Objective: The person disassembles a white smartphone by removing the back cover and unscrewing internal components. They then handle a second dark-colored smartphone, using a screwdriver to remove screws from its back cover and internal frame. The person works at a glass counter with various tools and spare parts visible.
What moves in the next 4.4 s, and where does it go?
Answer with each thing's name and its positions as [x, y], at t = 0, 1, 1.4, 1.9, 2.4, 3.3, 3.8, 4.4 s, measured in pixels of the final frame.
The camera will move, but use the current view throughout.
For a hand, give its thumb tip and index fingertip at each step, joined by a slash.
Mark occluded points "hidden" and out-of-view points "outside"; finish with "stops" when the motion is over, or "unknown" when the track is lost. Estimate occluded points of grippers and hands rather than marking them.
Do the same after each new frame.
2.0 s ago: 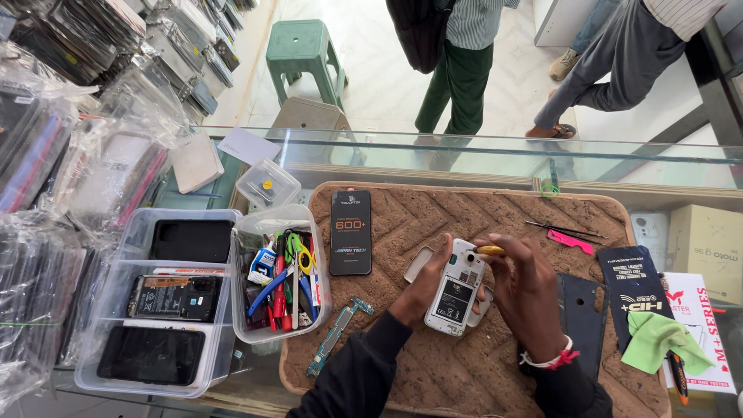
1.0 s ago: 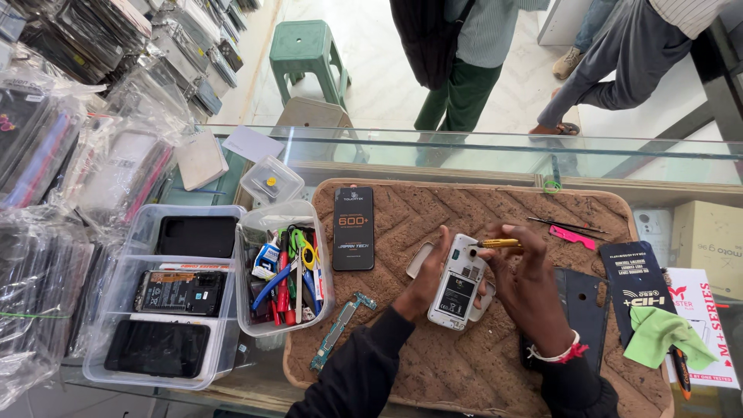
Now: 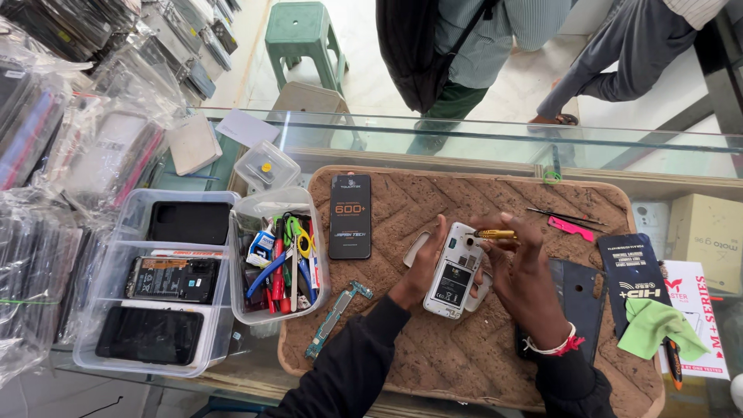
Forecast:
white smartphone: [454, 271] [458, 277] [443, 256] [401, 225] [392, 221] [388, 219] [387, 222] [419, 241]
gold precision screwdriver: [493, 235] [506, 236] [549, 235] [443, 322] [460, 331] stops
gold phone back cover: [446, 272] [446, 272] [446, 272] [446, 272] [446, 272] [468, 254] [477, 232] [481, 236]
left hand: [437, 219]/[485, 244] [444, 225]/[491, 242] [438, 217]/[466, 223] [366, 187]/[408, 185] [351, 186]/[398, 180] [344, 187]/[390, 179] [348, 186]/[395, 185] [397, 201]/[429, 205]
right hand: [485, 248]/[506, 223] [495, 239]/[520, 221] [528, 244]/[597, 215] [442, 340]/[428, 308] [492, 288]/[469, 265] [493, 254]/[492, 244] [511, 245]/[501, 228] [486, 242]/[493, 217]

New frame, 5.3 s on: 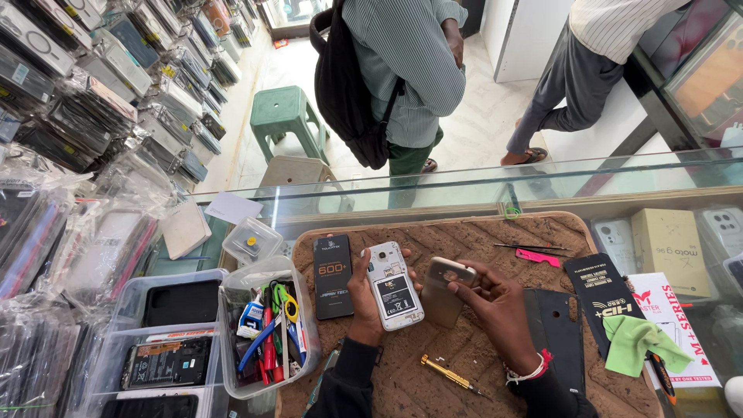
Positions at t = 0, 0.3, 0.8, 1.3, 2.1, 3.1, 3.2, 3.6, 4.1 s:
white smartphone: [392, 286] [393, 286] [390, 286] [387, 284] [408, 287] [430, 284] [429, 284] [432, 279] [431, 287]
gold phone back cover: [445, 289] [443, 290] [437, 296] [437, 299] [453, 292] [430, 284] [430, 284] [434, 278] [436, 284]
left hand: [362, 251]/[401, 250] [364, 251]/[397, 249] [360, 251]/[396, 248] [356, 251]/[388, 246] [370, 253]/[421, 255] [397, 263]/[427, 240] [396, 263]/[423, 240] [406, 265]/[426, 240] [427, 285]/[425, 248]
right hand: [455, 288]/[457, 266] [451, 287]/[465, 299] [442, 300]/[443, 296] [437, 306]/[443, 304] [439, 311]/[458, 253] [423, 307]/[436, 261] [421, 310]/[435, 263] [434, 305]/[443, 260] [440, 312]/[438, 261]

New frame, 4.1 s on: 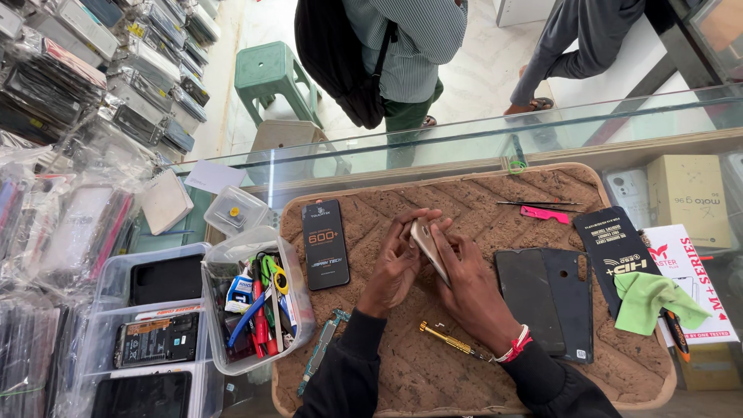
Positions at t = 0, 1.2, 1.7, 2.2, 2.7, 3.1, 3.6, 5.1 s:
white smartphone: [430, 252] [428, 247] [433, 240] [430, 237] [413, 238] [406, 236] [408, 232] [422, 235]
left hand: [426, 250]/[423, 211] [418, 240]/[415, 225] [415, 237]/[409, 225] [421, 237]/[414, 228] [405, 226]/[412, 219] [393, 226]/[413, 219] [407, 231]/[405, 206] [426, 236]/[432, 213]
right hand: [441, 277]/[437, 224] [447, 265]/[443, 248] [455, 258]/[457, 240] [452, 252]/[452, 245] [416, 289]/[424, 243] [421, 289]/[421, 255] [439, 270]/[436, 247] [445, 272]/[439, 268]

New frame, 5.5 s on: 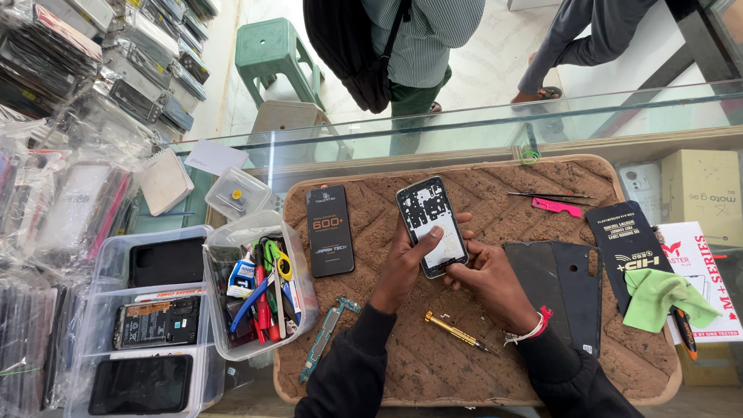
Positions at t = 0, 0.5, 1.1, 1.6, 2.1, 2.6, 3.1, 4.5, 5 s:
white smartphone: [432, 226] [412, 226] [382, 228] [403, 248] [398, 251] [416, 254] [421, 258] stops
black tweezers: [551, 196] [551, 196] [536, 194] [547, 186] [472, 234] [486, 233] [483, 246] [471, 250] [474, 249]
left hand: [437, 228]/[441, 204] [407, 218]/[425, 208] [373, 212]/[397, 207] [400, 225]/[402, 219] [391, 219]/[402, 215] [408, 217]/[424, 220] [418, 221]/[434, 225] [425, 227]/[433, 224] [424, 226]/[434, 224]
right hand: [449, 267]/[442, 257] [451, 260]/[447, 241] [555, 204]/[547, 195] [499, 201]/[513, 198] [429, 236]/[430, 240] [457, 241]/[461, 233] [453, 249]/[458, 238] stops

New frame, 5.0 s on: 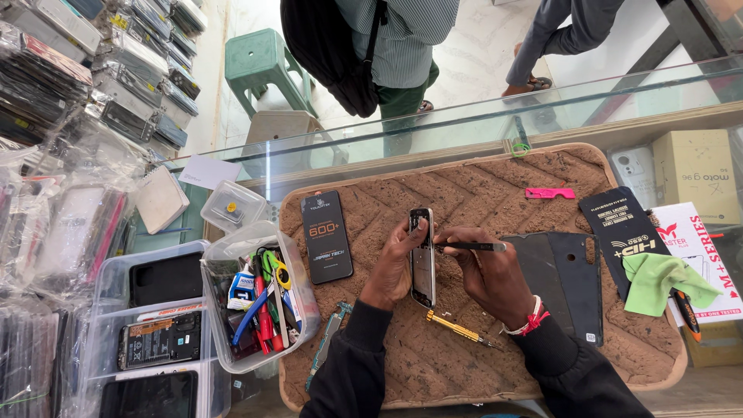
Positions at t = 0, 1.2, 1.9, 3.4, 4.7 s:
white smartphone: [423, 258] [417, 242] [430, 256] [427, 256] [393, 250]
black tweezers: [469, 245] [490, 223] [496, 234] [479, 249] [461, 214]
left hand: [421, 226]/[431, 223] [405, 219]/[414, 195] [430, 233]/[435, 204] [424, 230]/[433, 206] [370, 209]/[416, 202]
right hand: [450, 247]/[449, 233] [462, 229]/[461, 225] [469, 234]/[472, 228] [452, 250]/[459, 239] [449, 239]/[459, 239]

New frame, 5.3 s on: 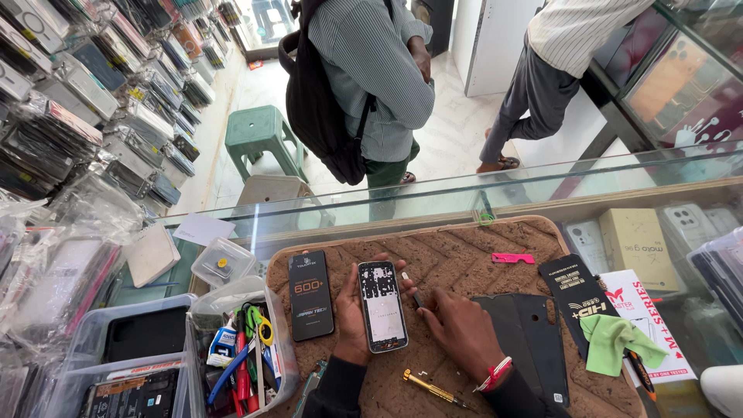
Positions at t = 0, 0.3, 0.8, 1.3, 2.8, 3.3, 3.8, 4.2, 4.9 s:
white smartphone: [382, 307] [380, 305] [379, 305] [379, 305] [369, 295] [374, 301] [368, 312] stops
left hand: [351, 267]/[386, 255] [344, 268]/[377, 254] [343, 267]/[389, 264] [342, 268]/[390, 265] [359, 246]/[363, 251] [382, 305]/[366, 292] [363, 355]/[348, 350] [356, 338]/[341, 337] [361, 340]/[343, 345]
right hand: [421, 311]/[435, 309] [410, 304]/[416, 300] [374, 365]/[401, 302] [380, 357]/[399, 307] [423, 363]/[426, 331] [501, 283]/[511, 265] [484, 235]/[492, 222] [490, 216]/[495, 205] [516, 337]/[511, 324]

